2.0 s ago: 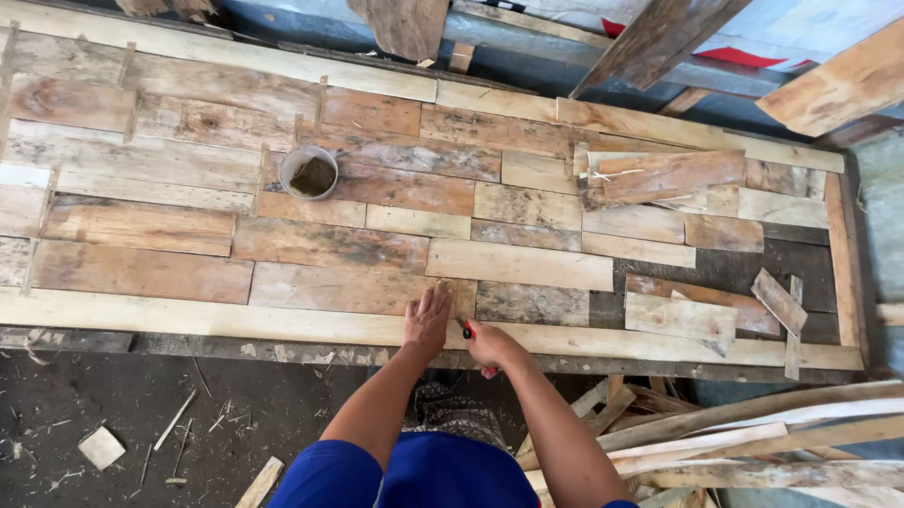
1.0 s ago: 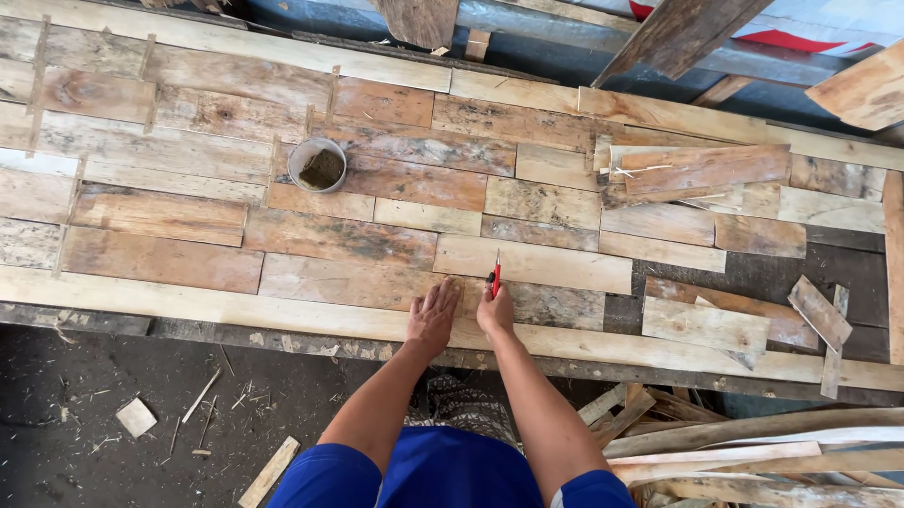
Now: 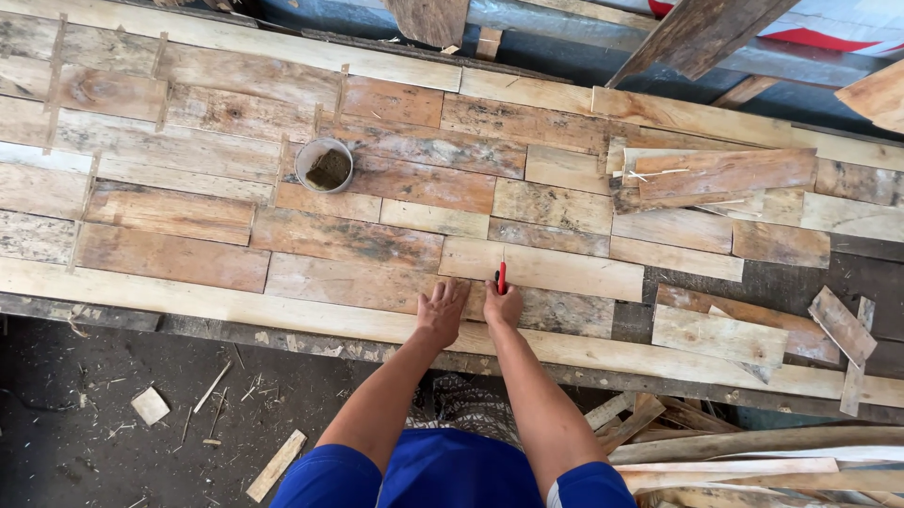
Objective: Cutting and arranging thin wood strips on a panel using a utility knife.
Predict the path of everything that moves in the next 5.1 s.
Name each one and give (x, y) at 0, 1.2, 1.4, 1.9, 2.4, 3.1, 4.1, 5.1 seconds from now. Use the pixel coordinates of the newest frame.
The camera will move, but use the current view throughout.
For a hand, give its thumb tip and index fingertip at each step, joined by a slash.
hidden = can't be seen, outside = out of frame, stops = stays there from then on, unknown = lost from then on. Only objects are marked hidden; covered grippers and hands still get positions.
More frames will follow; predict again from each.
red utility knife: (501, 277) (490, 296) (481, 306) (475, 305) (472, 302) (473, 303) (474, 303) (498, 277)
right hand: (488, 279)/(496, 286) (485, 303)/(494, 286) (478, 316)/(486, 295) (473, 315)/(484, 294) (475, 316)/(486, 292) (473, 315)/(486, 293) (481, 311)/(485, 295) (487, 292)/(498, 298)

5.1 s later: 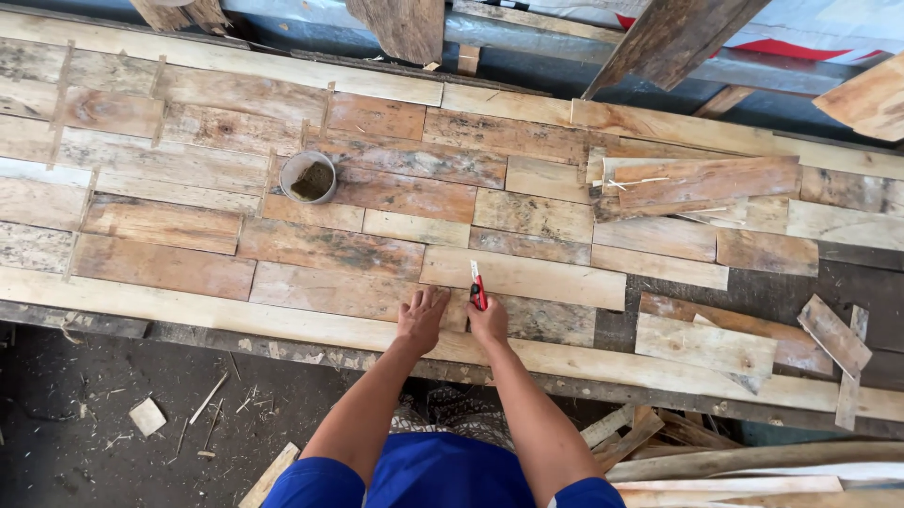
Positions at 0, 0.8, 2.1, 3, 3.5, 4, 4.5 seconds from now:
red utility knife: (477, 288) (521, 235) (522, 153) (577, 297) (592, 315) (583, 318) (584, 316)
small tan wood offcut: (455, 310) (492, 237) hidden hidden hidden hidden hidden
gray mottled wood strip: (540, 320) (540, 320) (540, 320) (524, 329) (524, 324) (514, 321) (513, 321)
left hand: (428, 325)/(446, 290) (460, 263)/(451, 262) (461, 206)/(455, 184) (475, 302)/(477, 292) (458, 330)/(452, 306) (460, 332)/(453, 309) (447, 330)/(454, 312)
right hand: (466, 302)/(478, 309) (504, 238)/(503, 242) (511, 150)/(507, 155) (565, 298)/(569, 303) (582, 320)/(589, 318) (572, 321)/(579, 323) (574, 319)/(579, 323)

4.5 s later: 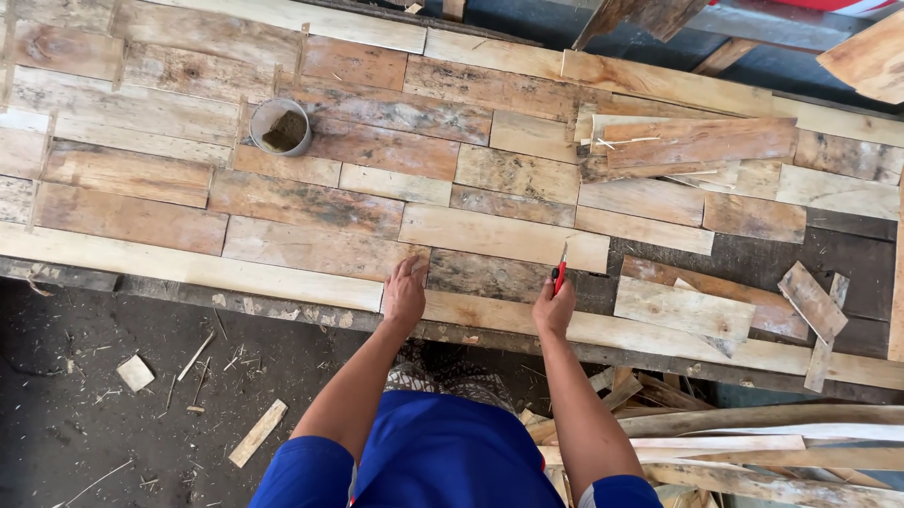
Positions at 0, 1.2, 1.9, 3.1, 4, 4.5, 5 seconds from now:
red utility knife: (559, 274) (572, 283) (574, 293) (657, 327) (695, 327) (714, 309) (718, 314)
pale wood strip with knots: (684, 308) (684, 308) (684, 308) (684, 308) (664, 282) (642, 243) (663, 237)
short pale wood piece with gray end: hidden hidden hidden (704, 346) (704, 346) (670, 321) (687, 315)
long reddish-brown wood strip: (715, 289) (715, 289) (715, 289) (715, 289) (715, 289) (715, 289) (742, 306)
left hand: (420, 283)/(428, 266) (423, 284)/(422, 264) (484, 295)/(484, 282) (617, 317)/(600, 301) (597, 277)/(591, 277) (582, 253)/(574, 253) (641, 300)/(637, 284)
right hand: (549, 276)/(554, 281) (560, 285)/(561, 288) (563, 297)/(564, 294) (649, 334)/(653, 328) (684, 327)/(688, 326) (691, 331)/(726, 310) (702, 348)/(733, 298)

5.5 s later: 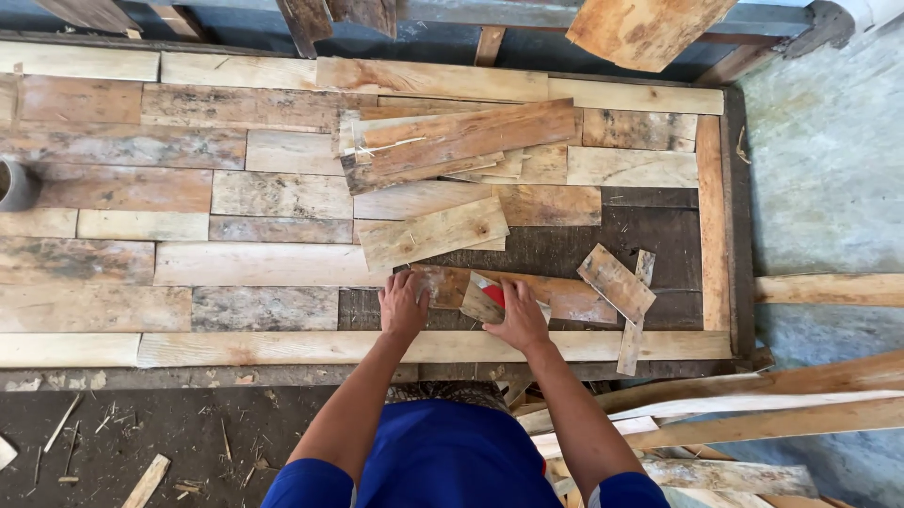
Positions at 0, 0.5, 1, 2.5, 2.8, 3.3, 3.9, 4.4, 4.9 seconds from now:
red utility knife: (493, 292) (542, 282) (606, 279) (514, 252) (469, 240) (481, 227) (494, 269) (483, 287) (487, 281)
pale wood strip with knots: (434, 233) (434, 233) (434, 233) (434, 233) (434, 233) (434, 233) (433, 227) (434, 233) (430, 205)
short pale wood piece with gray end: (497, 301) (504, 296) (534, 287) (496, 266) (456, 257) (385, 172) stops
short brown wood piece: (616, 282) (616, 282) (620, 276) (529, 253) (488, 239) (428, 169) stops
long reddish-brown wood strip: (516, 294) (514, 289) (514, 289) (514, 289) (514, 289) (514, 289) (498, 287) (502, 294) (508, 291)
left hand: (427, 291)/(419, 274) (474, 278)/(476, 278) (510, 270)/(508, 273) (486, 250)/(490, 251) (446, 244)/(448, 237) (383, 186)/(369, 175) (404, 269)/(399, 229) (394, 273)/(394, 228) (394, 242)/(384, 199)
right hand: (485, 328)/(504, 278) (522, 286)/(542, 274) (598, 288)/(613, 274) (510, 277)/(522, 228) (470, 265)/(472, 217) (468, 231)/(479, 224) (478, 280)/(498, 269) (473, 317)/(497, 267) (486, 316)/(501, 267)

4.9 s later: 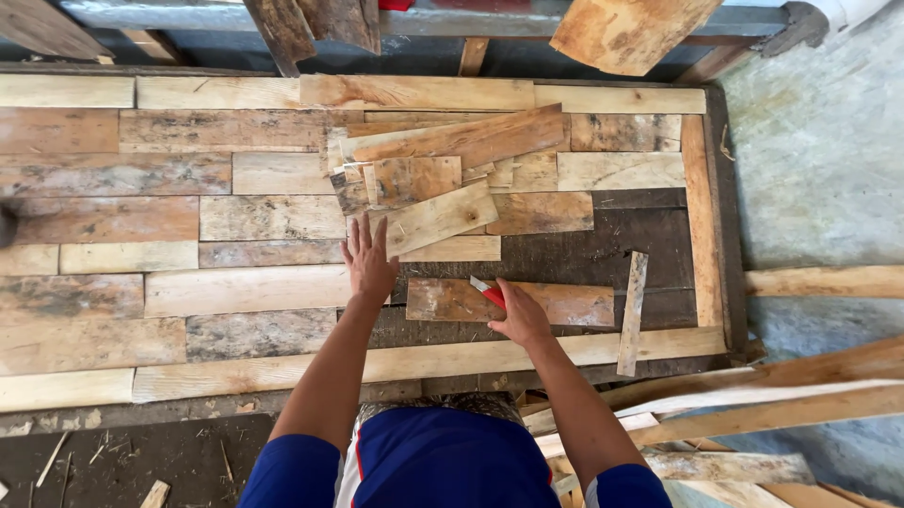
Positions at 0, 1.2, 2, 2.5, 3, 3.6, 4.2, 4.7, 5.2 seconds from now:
red utility knife: (489, 292) (480, 274) (478, 270) (477, 275) (479, 272) (509, 220) (512, 206) (530, 245) (511, 285)
pale wood strip with knots: (428, 220) (429, 218) (429, 218) (429, 218) (429, 218) (429, 223) (429, 220) (437, 260) (429, 315)
long reddish-brown wood strip: (511, 302) (506, 278) (503, 270) (502, 274) stops
left hand: (394, 259)/(381, 216) (409, 305)/(396, 281) (406, 303)/(397, 281) (407, 302)/(396, 281) (407, 301)/(395, 280) (372, 265)/(359, 252) (358, 245)/(358, 246) (358, 274)/(357, 270) (353, 323)/(349, 321)
right hand: (490, 328)/(502, 277) (486, 305)/(492, 254) (484, 299)/(488, 250) (481, 303)/(490, 253) (479, 301)/(489, 250) (497, 223)/(503, 224) (498, 209)/(498, 214) (513, 247)/(515, 241) (500, 297)/(505, 289)

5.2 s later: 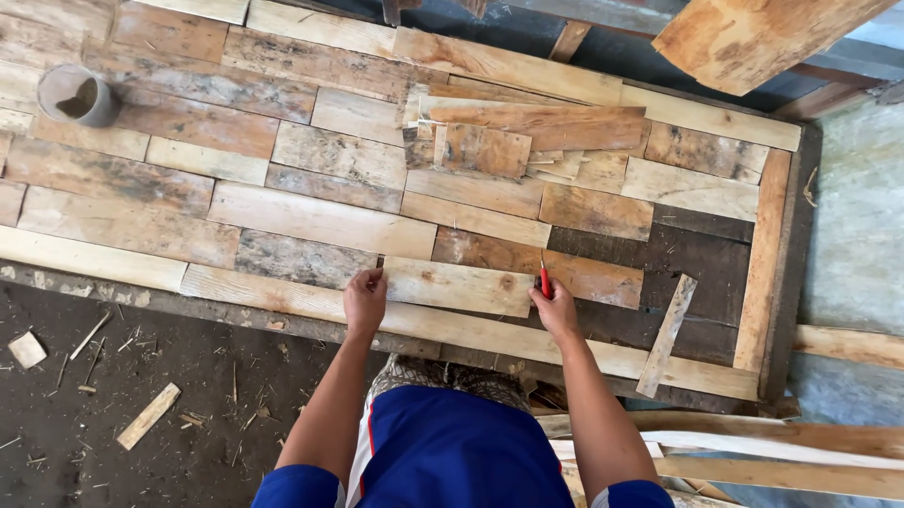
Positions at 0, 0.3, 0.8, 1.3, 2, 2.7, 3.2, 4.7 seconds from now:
red utility knife: (544, 279) (543, 280) (520, 258) (515, 251) (471, 181) (567, 260) (545, 252) (520, 180)
pale wood strip with knots: (458, 286) (457, 287) (457, 299) (460, 297) (462, 274) (492, 268) (485, 271) (501, 264)
long reddish-brown wood strip: (538, 267) (538, 267) (537, 270) (533, 263) (493, 188) stops
left hand: (384, 276)/(380, 273) (385, 274)/(383, 269) (387, 276)/(386, 269) (390, 274)/(390, 267) (398, 258)/(398, 252) (426, 254)/(423, 249) (430, 260)/(424, 250) (448, 217)/(446, 209)
right hand: (529, 289)/(536, 283) (534, 288)/(539, 283) (516, 291)/(531, 241) (516, 284)/(532, 237) (472, 211)/(487, 161) (562, 265)/(573, 260) (539, 258)/(546, 243) (520, 211)/(537, 164)

